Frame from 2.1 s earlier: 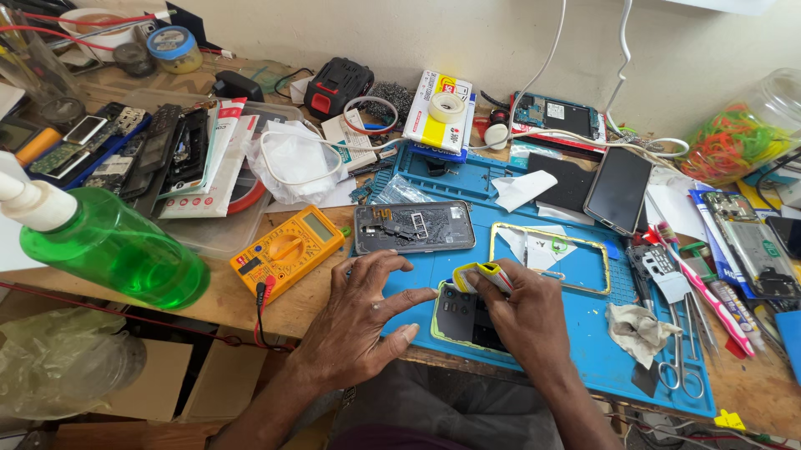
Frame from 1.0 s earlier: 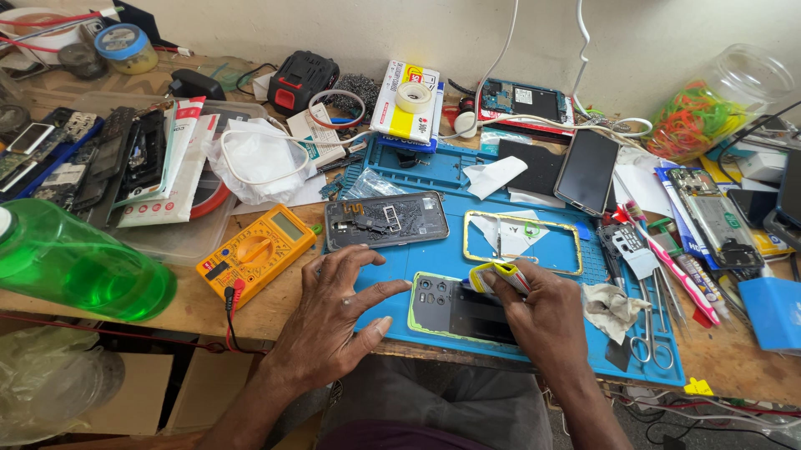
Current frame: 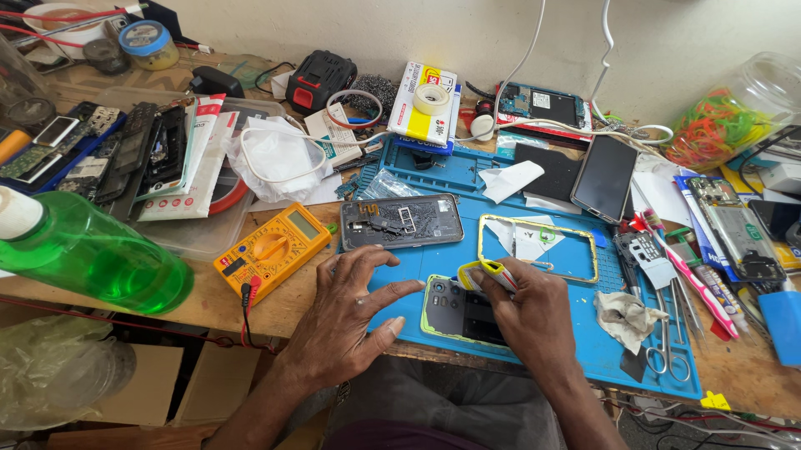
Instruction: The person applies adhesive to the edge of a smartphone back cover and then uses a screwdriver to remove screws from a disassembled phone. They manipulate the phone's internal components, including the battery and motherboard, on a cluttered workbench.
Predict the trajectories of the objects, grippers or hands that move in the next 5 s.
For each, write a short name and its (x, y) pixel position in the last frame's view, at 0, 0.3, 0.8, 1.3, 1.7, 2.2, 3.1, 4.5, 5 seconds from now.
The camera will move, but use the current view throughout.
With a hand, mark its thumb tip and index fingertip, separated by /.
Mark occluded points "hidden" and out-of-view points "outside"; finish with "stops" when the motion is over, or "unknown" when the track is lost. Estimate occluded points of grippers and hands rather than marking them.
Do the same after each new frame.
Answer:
yellow glue tube: (484, 274) (582, 289) outside (679, 417) (550, 355) (540, 351) (539, 348) (662, 352) (717, 371)
small blue glue cap: hidden (369, 279) (347, 275) (369, 289) (422, 308) (374, 268) (374, 271) (379, 268) (476, 321)
left hand: (397, 328)/(415, 289) (371, 295)/(372, 267) (348, 292)/(348, 266) (374, 308)/(361, 273) (416, 307)/(412, 290) (384, 274)/(379, 262) (386, 278)/(380, 266) (381, 271)/(374, 256) (476, 323)/(470, 314)
right hand: (474, 275)/(482, 280) (571, 285)/(573, 279) outside (633, 406)/(644, 387) (536, 353)/(539, 331) (525, 350)/(526, 335) (524, 346)/(526, 337) (641, 345)/(644, 339) (711, 368)/(703, 361)

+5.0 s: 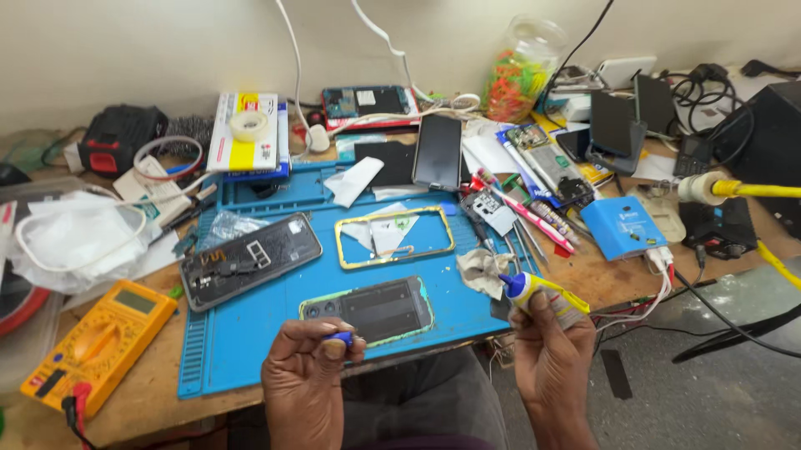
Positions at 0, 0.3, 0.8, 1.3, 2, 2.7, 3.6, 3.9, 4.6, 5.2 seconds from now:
yellow glue tube: (548, 297) (558, 307) (573, 302) (555, 283) (316, 379) (351, 394) (348, 400) (347, 402) (329, 411) (334, 401)
small blue glue cap: (340, 339) (386, 310) (424, 303) (457, 296) (457, 296) (422, 301) (386, 337) (383, 340) (379, 365) hidden
crumpled stained rag: (483, 270) (483, 270) (490, 279) (493, 268) (196, 292) stops
left hand: (335, 343)/(331, 335) (381, 308)/(381, 305) (472, 287)/(476, 277) (496, 259)/(499, 258) (307, 359)/(319, 314) (359, 380)/(370, 360) (363, 392)/(369, 368) (361, 395)/(368, 370) (364, 415)/(351, 351) (356, 423)/(354, 338)
right hand: (543, 297)/(538, 293) (552, 304)/(550, 298) (561, 299)/(564, 290) (538, 279)/(535, 272) (340, 402)/(322, 357) (429, 305)/(422, 289) (394, 340)/(388, 324) (391, 342)/(385, 327) (401, 377)/(393, 346) (379, 385)/(380, 369)

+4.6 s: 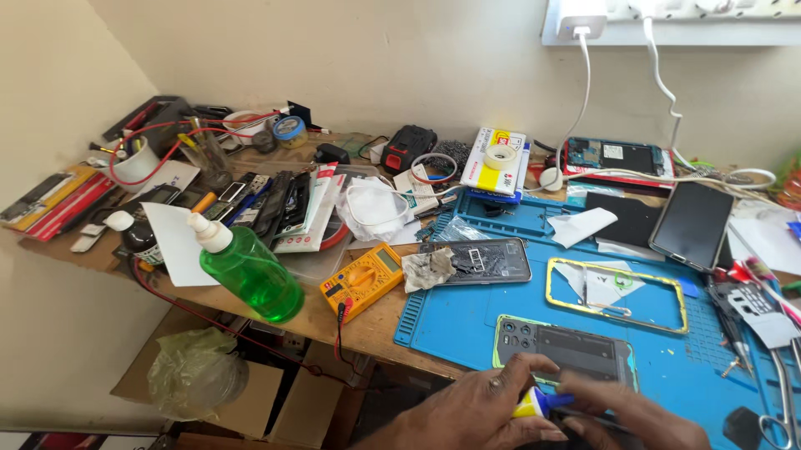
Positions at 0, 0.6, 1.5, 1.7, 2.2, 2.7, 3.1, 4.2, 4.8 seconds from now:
yellow glue tube: (528, 404) (527, 401) (382, 214) stops
yellow phone rim frame: (616, 296) (616, 296) (616, 296) (616, 296) (623, 302) (614, 301) (613, 302) (613, 305) (622, 279)
metal tweezers: hidden hidden hidden outside (774, 367) (736, 360) (718, 380) (766, 380) outside
left hand: (551, 430)/(542, 371) (532, 436)/(551, 359) (579, 309)/(598, 260) (619, 337)/(642, 261) (634, 340)/(651, 283) (637, 342)/(642, 292) (638, 346)/(644, 292) (639, 350)/(645, 293) (642, 320)/(659, 263)
right hand: (582, 424)/(579, 392) (558, 418)/(565, 403) outside outside (727, 359)/(742, 344) (702, 348)/(713, 335) (693, 365)/(704, 357) (727, 361)/(736, 342) outside

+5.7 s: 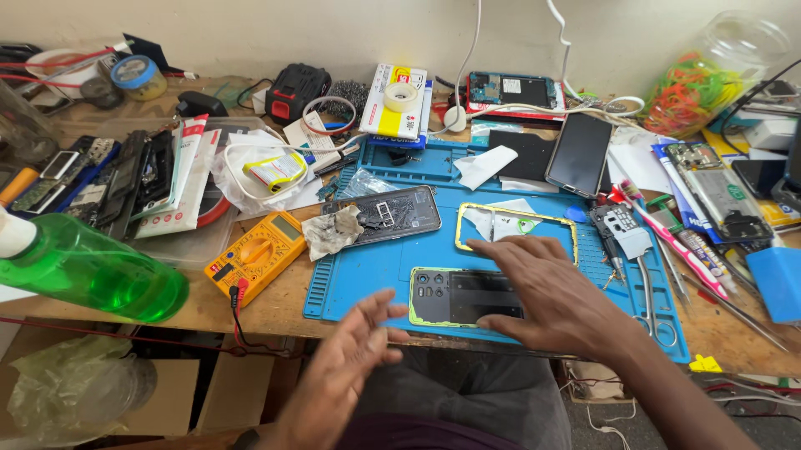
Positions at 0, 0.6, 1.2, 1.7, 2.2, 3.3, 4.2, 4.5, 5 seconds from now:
gold phone back cover: (473, 299) (471, 303) (486, 303) (508, 326) (504, 280) (523, 228) (517, 232) (517, 234) (508, 220)
yellow phone rim frame: (517, 234) (517, 234) (517, 234) (517, 234) (517, 234) (517, 234) (510, 231) (512, 233) (510, 218)
left hand: (382, 337)/(394, 299) (387, 329)/(374, 276) (429, 313)/(426, 238) (439, 316)/(454, 236) (387, 286)/(383, 193) (453, 261)/(453, 175) (451, 261)/(452, 181) (451, 242)/(450, 169) (455, 196)/(462, 191)
right hand: (489, 328)/(474, 243) (500, 348)/(455, 250) (538, 296)/(519, 259) (550, 345)/(494, 332) (526, 335)/(529, 273) (547, 264)/(532, 198) (534, 266)/(520, 204) (539, 267)/(524, 209) (508, 265)/(542, 203)

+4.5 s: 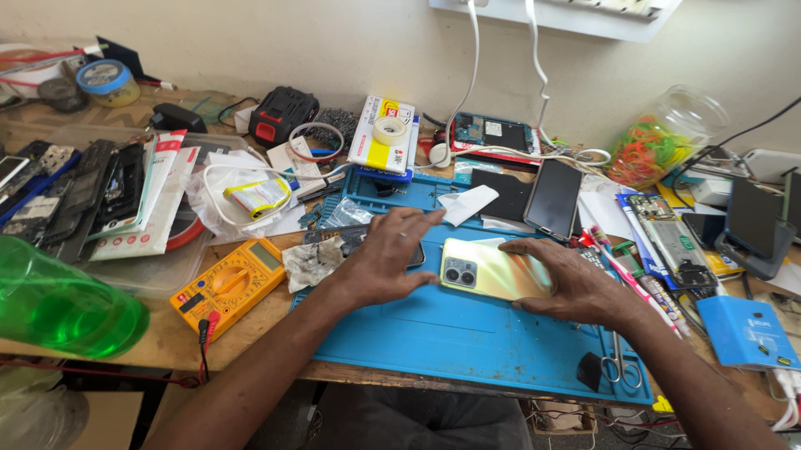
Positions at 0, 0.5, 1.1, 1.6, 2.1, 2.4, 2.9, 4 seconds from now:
gold phone back cover: (497, 271) (495, 261) (504, 281) (497, 283) (489, 270) (507, 252) (501, 243) (455, 280)
yellow phone rim frame: (497, 274) (501, 263) (514, 283) (505, 284) (495, 271) (515, 253) (510, 245) (464, 283)
left hand: (437, 280)/(439, 208) (444, 235)/(450, 229) (473, 226)/(478, 220) (468, 224)/(476, 218) (457, 206)/(461, 199) (466, 283)/(463, 261) (472, 290)/(469, 285) (426, 281)/(461, 263)
right hand: (519, 306)/(505, 249) (494, 306)/(529, 248) (530, 226)/(524, 209) (527, 232)/(524, 214) (510, 283)/(505, 260) (530, 266)/(522, 247) (521, 299)/(522, 263) (505, 342)/(546, 268)

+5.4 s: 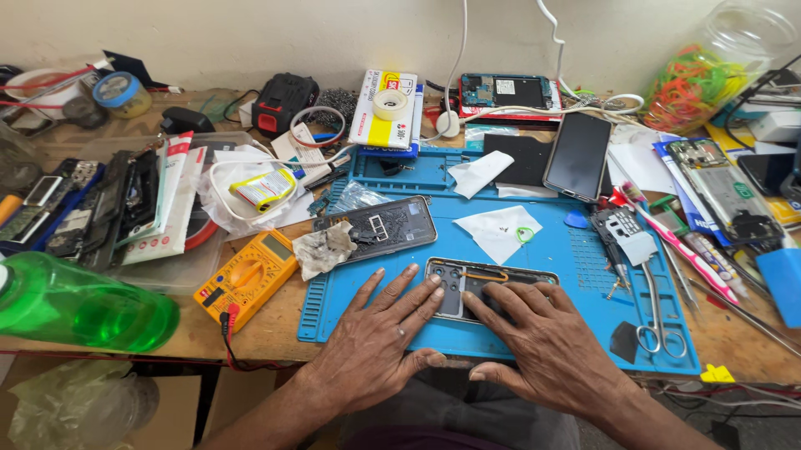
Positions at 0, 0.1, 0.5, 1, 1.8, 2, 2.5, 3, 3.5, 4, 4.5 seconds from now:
gold phone back cover: (492, 292) (491, 292) (479, 294) (482, 297) (500, 315) (501, 313) (502, 319) (477, 302) (465, 291) (471, 263) (472, 247)
yellow phone rim frame: (492, 292) (491, 292) (479, 294) (482, 297) (500, 315) (501, 313) (502, 319) (477, 302) (465, 291) (471, 263) (472, 247)
left hand: (440, 358)/(437, 290) (432, 338)/(433, 276) (422, 319)/(425, 270) (430, 273)/(434, 238) (438, 265)/(445, 251) (441, 275)/(449, 265) (437, 278)/(445, 278) (412, 272)/(417, 274) (434, 298)/(437, 296) (440, 291)/(447, 285) (455, 305)/(459, 306)
right hand: (472, 380)/(470, 297) (471, 380)/(471, 294) (495, 334)/(491, 261) (495, 334)/(487, 257) (478, 274)/(474, 271) (479, 274)/(475, 270) (491, 274)/(489, 279) (528, 319)/(510, 313) (524, 331)/(510, 320) (524, 314)/(518, 302) (515, 304)/(513, 293)

